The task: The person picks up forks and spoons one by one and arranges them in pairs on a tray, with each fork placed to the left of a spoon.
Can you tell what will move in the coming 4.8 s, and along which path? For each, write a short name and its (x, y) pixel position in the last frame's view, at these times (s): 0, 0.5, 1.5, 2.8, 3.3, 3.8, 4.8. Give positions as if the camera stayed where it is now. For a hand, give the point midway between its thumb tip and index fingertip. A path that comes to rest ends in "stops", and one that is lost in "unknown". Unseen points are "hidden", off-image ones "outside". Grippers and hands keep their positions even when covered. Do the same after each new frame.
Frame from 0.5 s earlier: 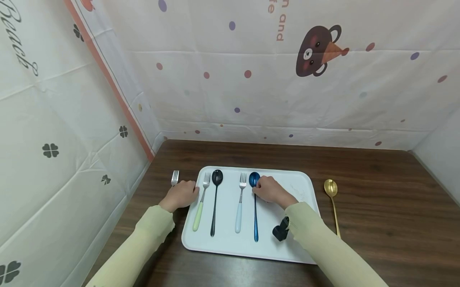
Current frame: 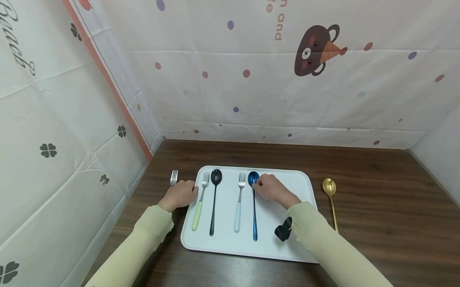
pink-handled fork: (173, 178) (173, 178) (173, 178) (173, 178) (173, 178) (173, 178) (168, 196)
left hand: (195, 192) (196, 191) (196, 191) (197, 190) (196, 191) (184, 190) (166, 204)
right hand: (257, 191) (266, 189) (297, 187) (315, 193) stops

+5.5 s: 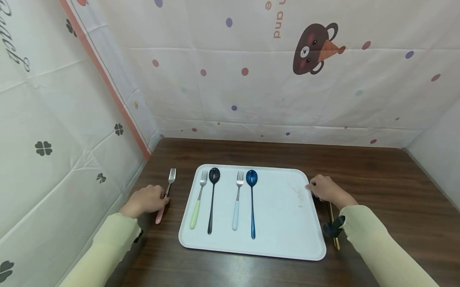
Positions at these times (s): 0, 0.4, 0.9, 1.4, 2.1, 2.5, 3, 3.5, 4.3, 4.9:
pink-handled fork: (166, 195) (168, 194) (175, 191) (187, 189) (209, 191) (220, 196) (236, 194) (249, 197) (268, 202) (278, 204)
left hand: (163, 205) (164, 203) (172, 201) (184, 199) (206, 203) (217, 203) (234, 205) (246, 206) (268, 213) (281, 214)

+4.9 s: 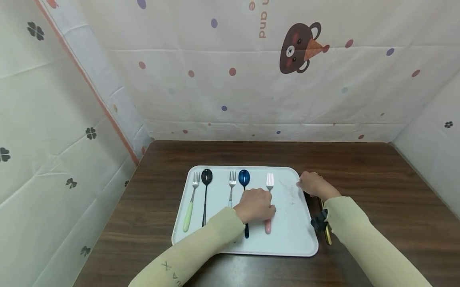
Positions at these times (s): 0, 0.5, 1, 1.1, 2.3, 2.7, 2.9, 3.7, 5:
left hand: (272, 211) (278, 211) (275, 206) (272, 203) (225, 186) (199, 177) (189, 174) stops
right hand: (303, 187) (302, 188) (302, 188) (302, 188) (303, 188) (302, 187) (302, 187) (303, 189) (321, 202)

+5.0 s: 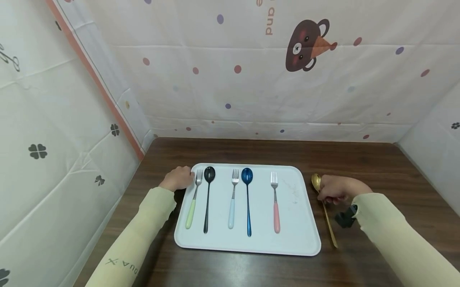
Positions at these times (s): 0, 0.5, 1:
gold long-handled spoon: (325, 208) (304, 201) hidden
right hand: (325, 202) (305, 195) unknown

